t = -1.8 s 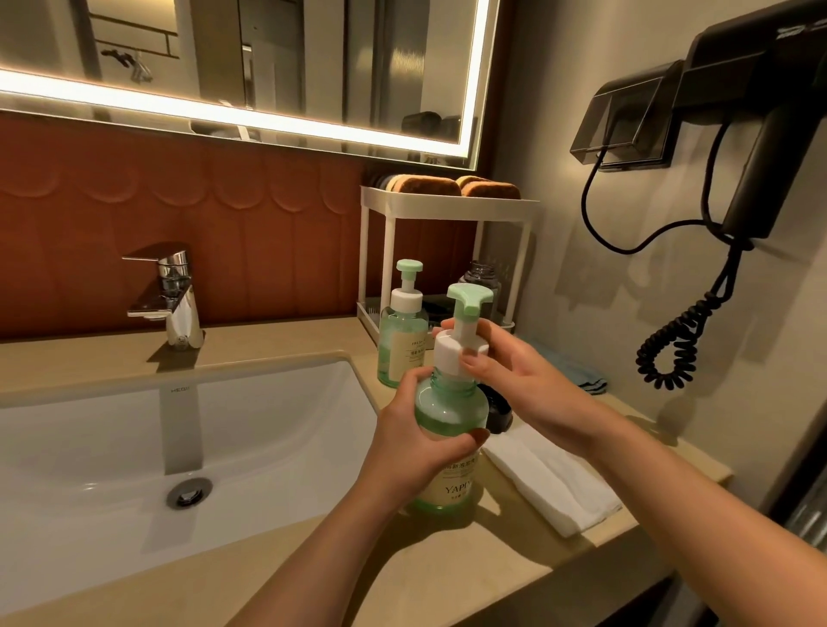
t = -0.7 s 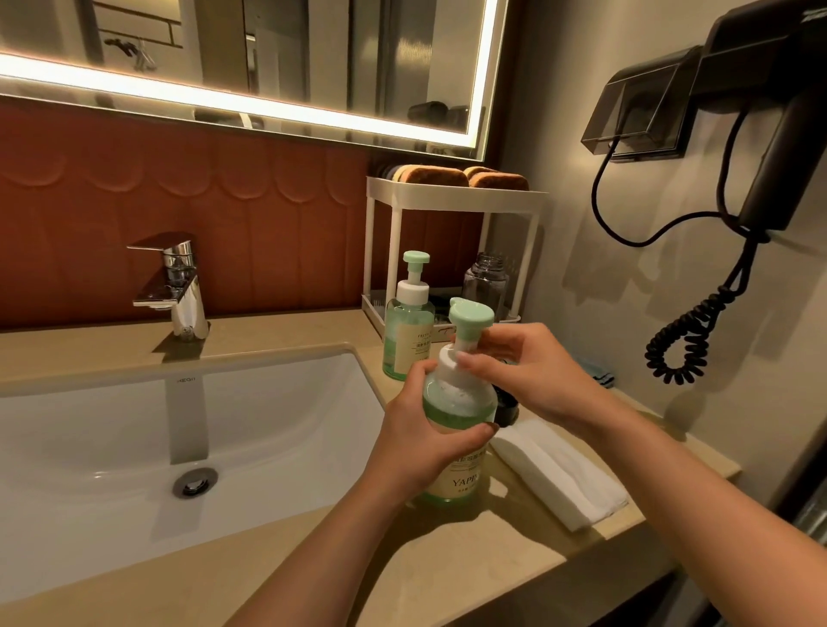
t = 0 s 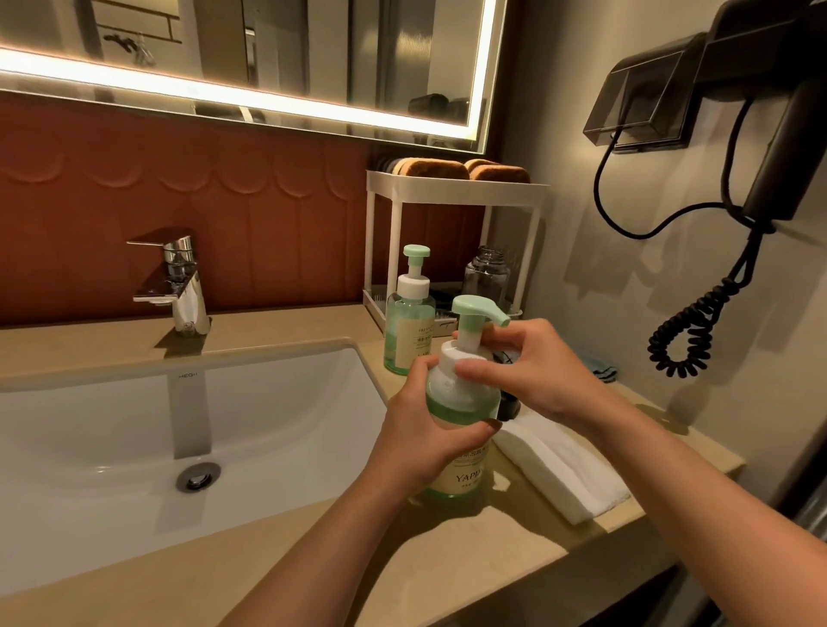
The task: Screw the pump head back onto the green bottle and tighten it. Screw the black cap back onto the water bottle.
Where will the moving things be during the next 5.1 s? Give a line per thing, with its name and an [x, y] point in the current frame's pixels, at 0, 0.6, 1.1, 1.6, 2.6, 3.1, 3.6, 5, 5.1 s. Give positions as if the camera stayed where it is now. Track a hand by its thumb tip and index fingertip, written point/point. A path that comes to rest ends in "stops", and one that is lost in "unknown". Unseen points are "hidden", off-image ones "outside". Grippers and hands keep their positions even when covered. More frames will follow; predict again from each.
green soap bottle: [457, 433] [458, 431] [460, 431] [459, 433] [460, 441] [446, 397] [431, 362] [416, 315] [416, 315]
green pump head: [469, 336] [470, 340] [472, 339] [471, 339] [474, 342] [453, 312] [439, 291] [439, 274] [439, 274]
clear water bottle: [486, 281] [486, 281] [486, 281] [486, 281] [486, 281] [486, 281] [486, 281] [481, 374] [471, 391]
left hand: [494, 423]/[458, 356] [498, 424]/[461, 355] [496, 425]/[460, 356] [497, 425]/[463, 356] [500, 412]/[469, 349] [474, 387]/[442, 335] [459, 350]/[416, 315] [498, 331]/[451, 289] [491, 353]/[448, 302]
right hand: [448, 360]/[449, 330] [452, 361]/[438, 333] [449, 350]/[431, 327] [422, 364]/[450, 337] [431, 350]/[441, 343] [452, 349]/[453, 312] [487, 323]/[516, 288] [466, 350]/[474, 308] [454, 371]/[461, 327]

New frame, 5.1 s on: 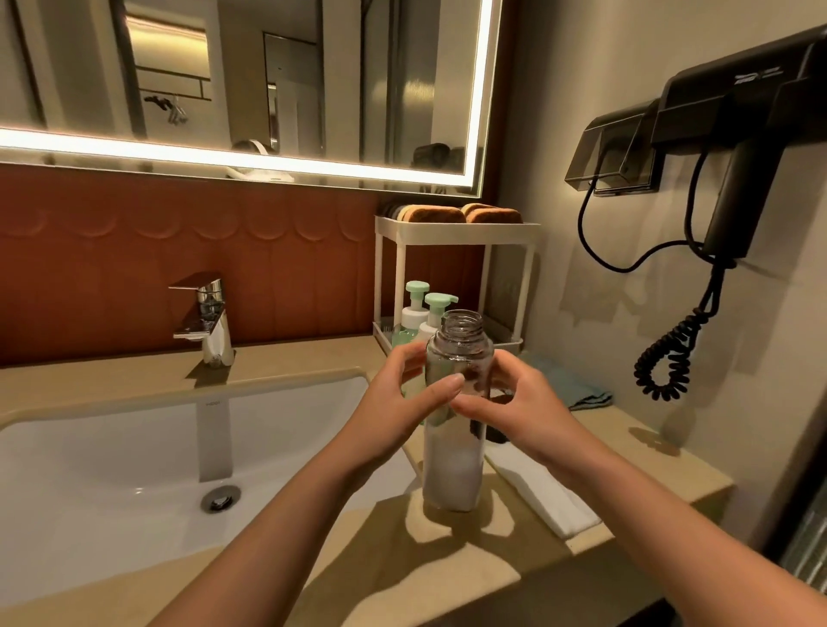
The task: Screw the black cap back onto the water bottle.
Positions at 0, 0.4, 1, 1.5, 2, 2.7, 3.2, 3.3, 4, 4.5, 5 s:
clear water bottle: [456, 412] [446, 435] [443, 417] [439, 415] [440, 416] [439, 420] [442, 423] stops
black bottle cap: [496, 429] [496, 429] [498, 419] [504, 382] [502, 337] [446, 334] [449, 344] [452, 341] [452, 353] [437, 333] [448, 351]
left hand: [471, 379]/[440, 336] [486, 402]/[461, 353] [486, 391]/[450, 347] [484, 396]/[446, 347] [482, 395]/[451, 347] [480, 394]/[452, 355] [486, 390]/[451, 347] [486, 396]/[457, 348] [487, 396]/[452, 349] [488, 398]/[456, 348] [490, 399]/[457, 354]
right hand: [444, 396]/[451, 358] [434, 436]/[442, 377] [481, 434]/[502, 391] [479, 397]/[497, 359] [491, 348]/[479, 292] [423, 341]/[419, 307] [409, 327]/[395, 313] [433, 336]/[407, 312] [394, 320]/[390, 308] [390, 336]/[442, 341] [427, 342]/[400, 323]

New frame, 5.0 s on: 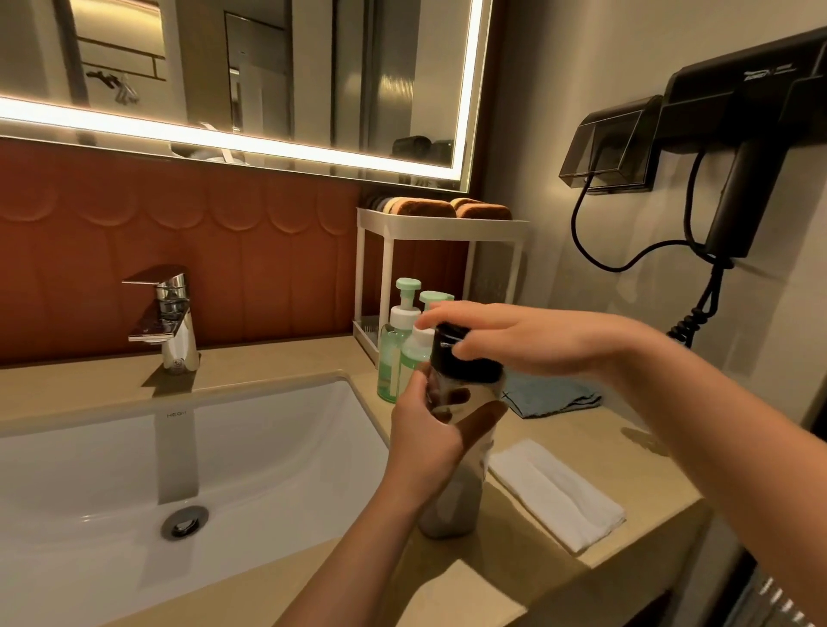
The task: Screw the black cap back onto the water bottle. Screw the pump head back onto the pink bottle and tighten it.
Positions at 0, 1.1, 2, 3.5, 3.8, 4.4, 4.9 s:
clear water bottle: [459, 441] [463, 446] [478, 375] hidden hidden hidden hidden
black bottle cap: [465, 356] [477, 346] [483, 303] hidden hidden hidden hidden
left hand: [505, 407]/[466, 358] [497, 415]/[479, 363] [464, 404]/[452, 390] outside unknown
right hand: [439, 345]/[405, 324] [431, 359]/[436, 311] [463, 306]/[476, 285] outside outside outside outside

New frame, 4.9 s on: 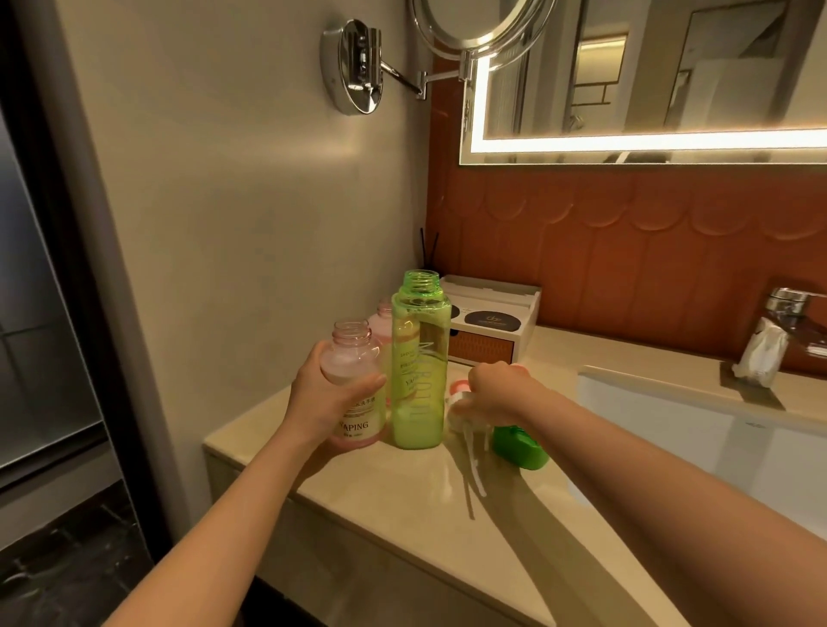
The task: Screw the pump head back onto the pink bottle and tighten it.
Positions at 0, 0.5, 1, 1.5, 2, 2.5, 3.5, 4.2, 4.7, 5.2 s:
pink soap bottle: [353, 387] [350, 415] [401, 457] [561, 517] [721, 553] [724, 556] [727, 561] [730, 566] [723, 563] [710, 557]
pink pump head: [463, 405] [468, 394] [554, 350] [721, 318] outside [713, 380] [730, 429] [725, 428] [729, 428] [707, 415]
left hand: [384, 380]/[357, 349] [384, 415]/[359, 366] [437, 463]/[409, 392] [599, 534]/[544, 430] [766, 570]/[672, 454] [759, 570]/[674, 456] [768, 572]/[677, 457] [768, 577]/[685, 463] [754, 575]/[675, 463] [749, 572]/[657, 456]
right hand: [446, 406]/[469, 403] [448, 374]/[469, 392] [551, 338]/[537, 363] [718, 309]/[716, 326] [808, 329]/outside [692, 413]/[668, 359] [740, 451]/[694, 413] [721, 445]/[690, 409] [734, 422]/[680, 385] [628, 428]/[660, 372]

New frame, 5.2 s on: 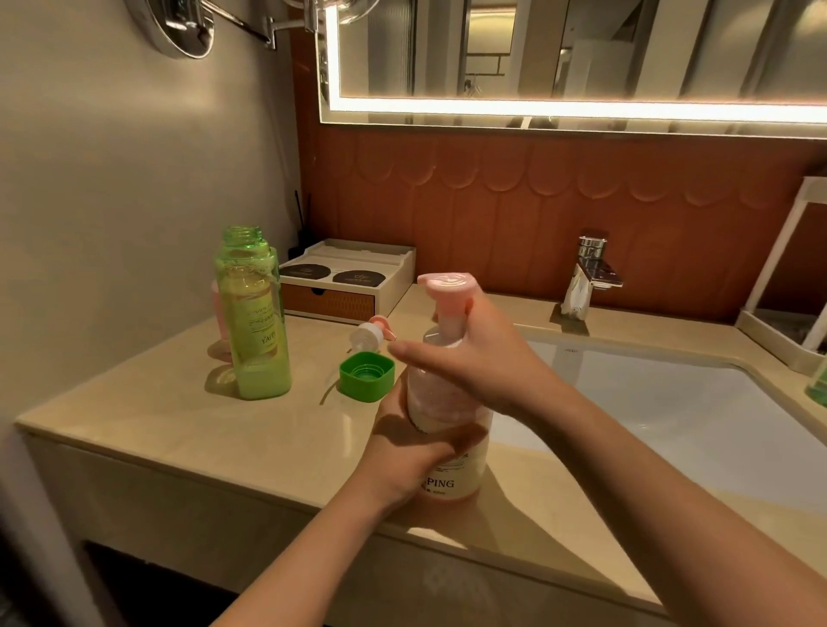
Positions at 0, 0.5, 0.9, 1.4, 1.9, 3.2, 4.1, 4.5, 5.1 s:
pink soap bottle: [448, 432] [451, 432] [451, 433] [451, 432] [457, 437] [379, 444] [157, 382] [173, 339] [164, 329]
pink pump head: [451, 326] [458, 331] [456, 334] [459, 329] [465, 332] [382, 336] [152, 290] [165, 264] [163, 259]
left hand: [480, 439]/[449, 371] [484, 439]/[460, 372] [480, 438]/[460, 375] [475, 445]/[453, 372] [479, 443]/[475, 376] [424, 445]/[380, 376] [201, 354]/[150, 332] [200, 317]/[156, 297] [164, 303]/[135, 285]
right hand: [384, 340]/[418, 295] [433, 344]/[438, 317] [454, 345]/[436, 317] [396, 360]/[436, 309] [430, 388]/[389, 324] [375, 374]/[367, 326] [323, 385]/[325, 363] [346, 347]/[353, 324] [337, 321]/[349, 314]

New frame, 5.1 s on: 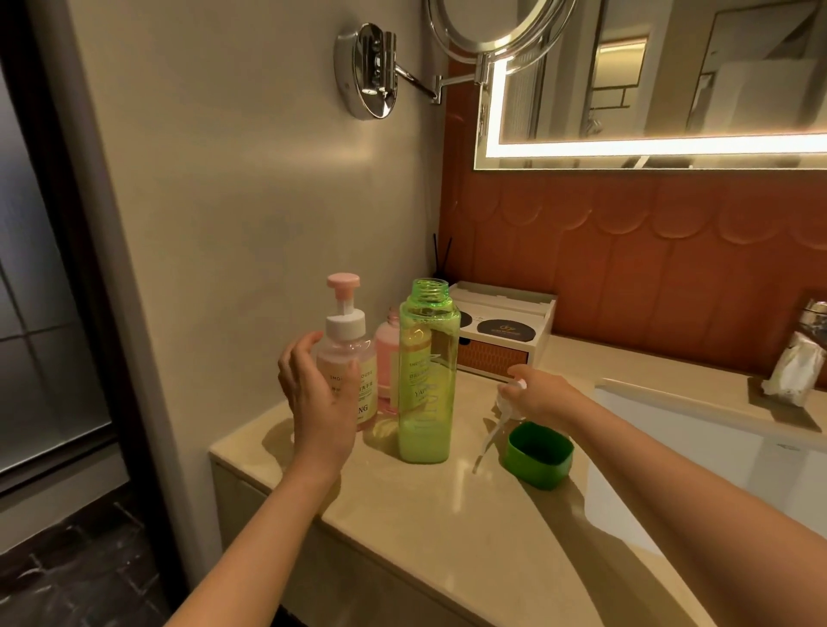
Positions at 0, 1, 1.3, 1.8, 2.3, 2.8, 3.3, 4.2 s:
pink soap bottle: [388, 359] [388, 359] [388, 359] [410, 370] [415, 384] [438, 450] [540, 500] [656, 553]
pink pump head: [512, 398] [526, 348] [557, 337] [590, 335] [594, 337] [649, 345] [736, 307] [677, 428]
green water bottle: [426, 372] [465, 358] [475, 356] stops
left hand: [354, 359]/[321, 333] [487, 343]/[445, 308] [478, 336]/[428, 299] [428, 324]/[396, 284] [438, 333]/[407, 302] [472, 393]/[432, 329] [617, 500]/[538, 391] [731, 563]/[639, 451]
right hand: [496, 381]/[504, 372] [526, 340]/[529, 350] [556, 329]/[556, 347] [587, 334]/[592, 337] [594, 341]/[600, 342] [635, 333]/[640, 345] [717, 286]/[702, 293] [677, 437]/[648, 425]

